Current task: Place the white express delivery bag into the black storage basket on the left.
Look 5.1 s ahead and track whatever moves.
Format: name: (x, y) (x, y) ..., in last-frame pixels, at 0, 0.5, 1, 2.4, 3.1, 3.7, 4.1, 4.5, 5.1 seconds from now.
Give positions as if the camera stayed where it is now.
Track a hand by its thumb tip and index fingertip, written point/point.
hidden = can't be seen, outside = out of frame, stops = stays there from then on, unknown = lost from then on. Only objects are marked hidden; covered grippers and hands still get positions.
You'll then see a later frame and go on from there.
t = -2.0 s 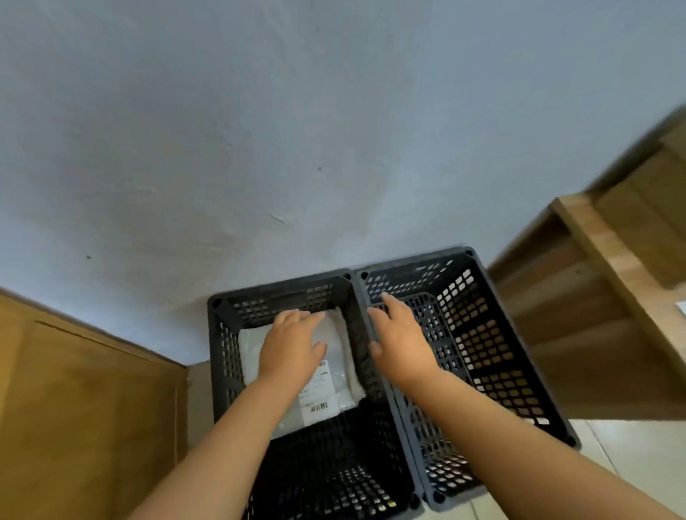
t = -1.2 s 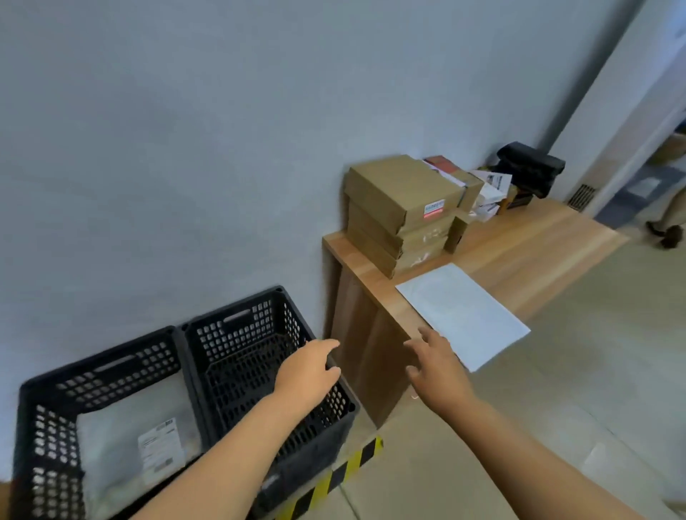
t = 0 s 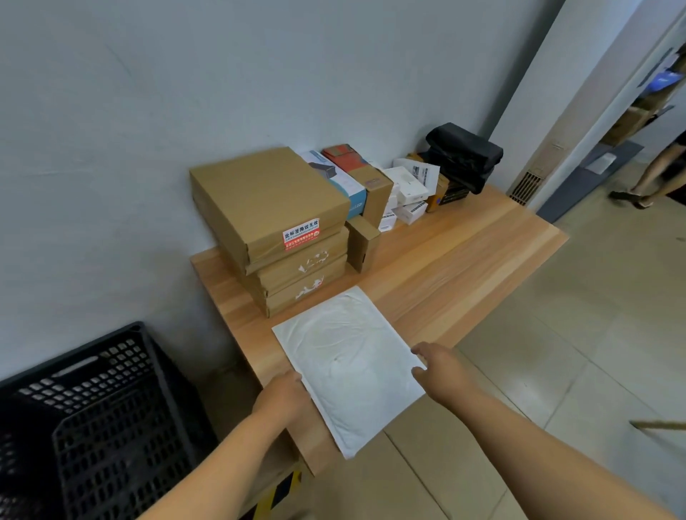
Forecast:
white express delivery bag: (350, 367) (343, 383) (325, 378) (252, 87) (264, 112) (295, 162) (258, 93) (228, 75) (119, 183)
left hand: (308, 384)/(314, 390) (314, 370)/(309, 362) (339, 360)/(335, 355) (321, 3)/(325, 21) (337, 34)/outside outside outside/(367, 3) (315, 25)/(324, 27) (97, 303)/(112, 296)
right hand: (415, 367)/(412, 347) (396, 341)/(396, 334) (407, 328)/(410, 329) (506, 33)/(499, 27) (506, 13)/outside (490, 4)/outside (491, 60)/outside (451, 88)/(443, 86) (331, 182)/(333, 178)

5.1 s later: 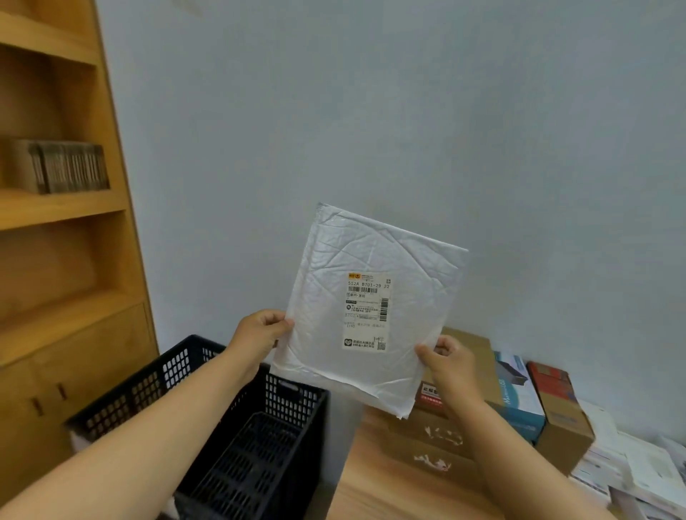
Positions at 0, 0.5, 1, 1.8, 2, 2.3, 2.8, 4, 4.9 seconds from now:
white express delivery bag: (369, 308) (205, 302) (154, 302) (170, 286) (176, 286) (191, 275) (184, 345) (199, 407) (198, 415)
left hand: (291, 321)/(296, 324) (109, 318)/(115, 322) (67, 319)/(75, 323) (131, 246)/(132, 246) (143, 243)/(141, 247) (141, 242)/(141, 243) (150, 325)/(162, 310) (157, 404)/(177, 382) (179, 421)/(195, 391)
right hand: (418, 345)/(419, 343) (225, 329)/(224, 328) (172, 311)/(172, 310) (198, 276)/(197, 276) (201, 278)/(207, 277) (201, 288)/(222, 303) (197, 350)/(209, 343) (192, 423)/(209, 414) (198, 407)/(218, 407)

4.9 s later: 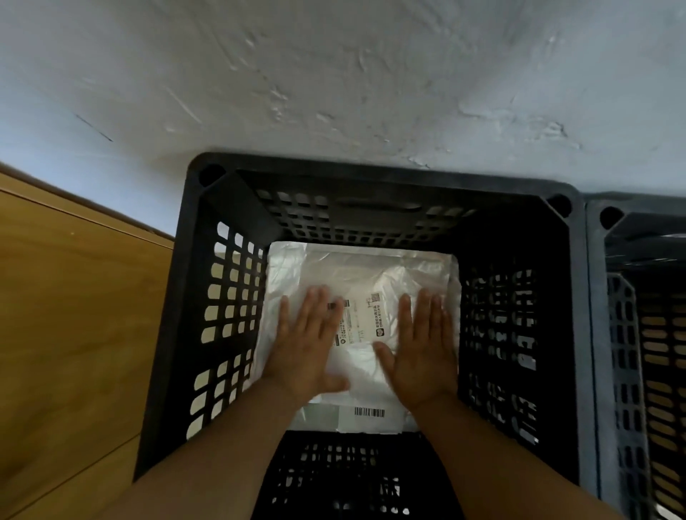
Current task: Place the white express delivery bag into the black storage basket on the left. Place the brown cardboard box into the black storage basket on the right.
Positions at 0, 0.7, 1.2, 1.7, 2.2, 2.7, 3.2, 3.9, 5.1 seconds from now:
white express delivery bag: (361, 322) (351, 322) (352, 322) (373, 342) stops
left hand: (353, 380)/(338, 294) (348, 428)/(336, 339) (312, 425)/(310, 340) (358, 461)/(374, 338) unknown
right hand: (378, 332)/(409, 297) (368, 381)/(397, 317) (377, 428)/(389, 351) outside/(489, 429) unknown

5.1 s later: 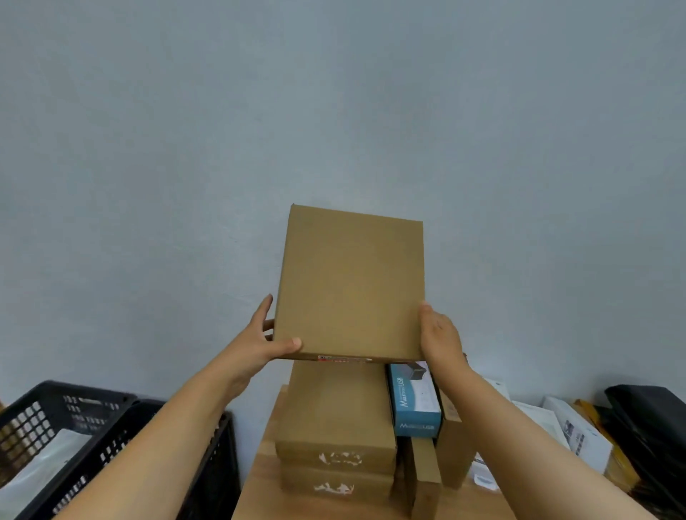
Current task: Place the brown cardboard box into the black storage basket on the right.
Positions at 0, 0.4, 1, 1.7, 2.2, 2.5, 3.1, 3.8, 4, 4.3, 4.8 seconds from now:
brown cardboard box with red sticker: (350, 284) (365, 241) (362, 271) (362, 238) (379, 213) (366, 224) (267, 268) (27, 396) (49, 416) (82, 428) (115, 467)
left hand: (307, 341)/(273, 293) (283, 281)/(277, 236) (286, 248)/(296, 231) (290, 248)/(218, 228) (322, 268)/(303, 253) (300, 260)/(282, 241) (157, 301)/(150, 272) outside outside outside (54, 459)/(70, 446)
right hand: (426, 300)/(405, 325) (455, 261)/(425, 267) (454, 256)/(421, 265) (397, 278)/(407, 264) (397, 277)/(404, 267) (444, 270)/(465, 249) (313, 321)/(327, 292) (24, 460)/(67, 423) (50, 466)/(85, 440) (86, 466)/(116, 446) (130, 468)/(154, 457)

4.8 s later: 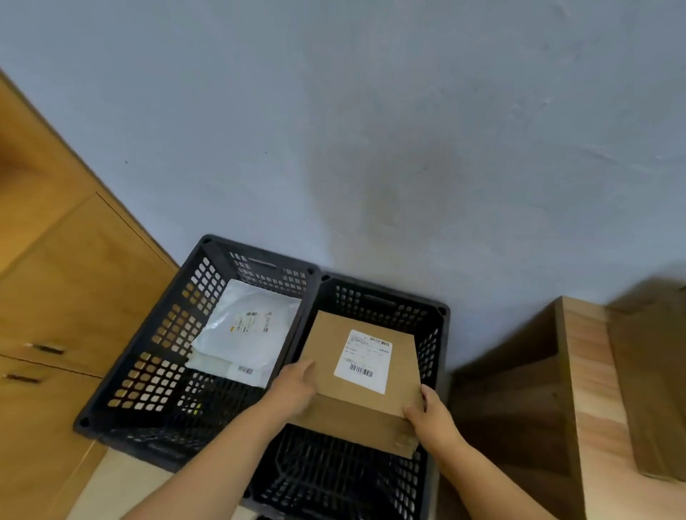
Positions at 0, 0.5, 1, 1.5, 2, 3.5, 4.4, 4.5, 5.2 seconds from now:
brown cardboard box with red sticker: (359, 375) (356, 360) stops
brown cardboard box with torn label marks: (673, 381) (673, 381) (673, 381) (673, 381) (673, 381) outside (671, 374) outside outside
left hand: (310, 381)/(311, 355) (326, 374)/(322, 348) (325, 389)/(327, 358) (334, 370)/(342, 348) (403, 367)/(415, 351) outside outside outside unknown
right hand: (408, 404)/(418, 382) (390, 386)/(388, 366) (376, 401)/(377, 378) (379, 383)/(378, 366) (447, 401)/(438, 382) outside outside outside unknown

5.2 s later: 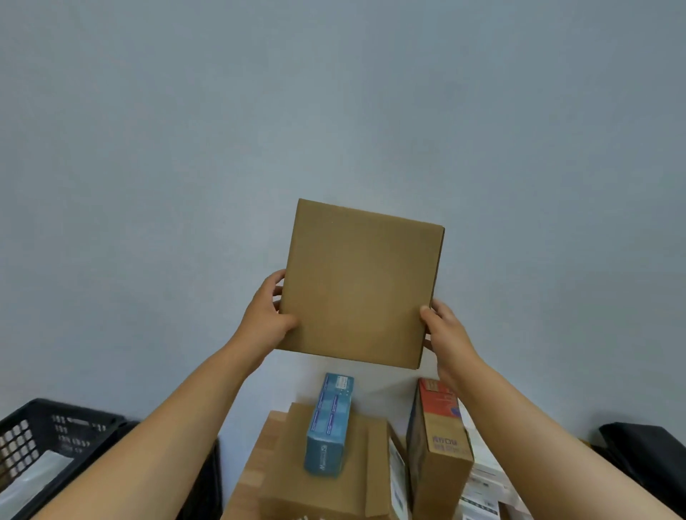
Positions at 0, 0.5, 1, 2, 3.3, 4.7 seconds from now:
brown cardboard box with torn label marks: (361, 283) (384, 263) (379, 291) (381, 251) (211, 331) (61, 455)
left hand: (296, 316)/(290, 271) (295, 258)/(307, 254) (305, 261)/(317, 277) (357, 289)/(327, 278) (114, 380)/(98, 342) (12, 471)/(31, 451)
right hand: (421, 308)/(412, 297) (459, 286)/(442, 283) (472, 279)/(438, 285) (406, 302)/(403, 290) (257, 397)/(271, 359) (84, 500)/(124, 482)

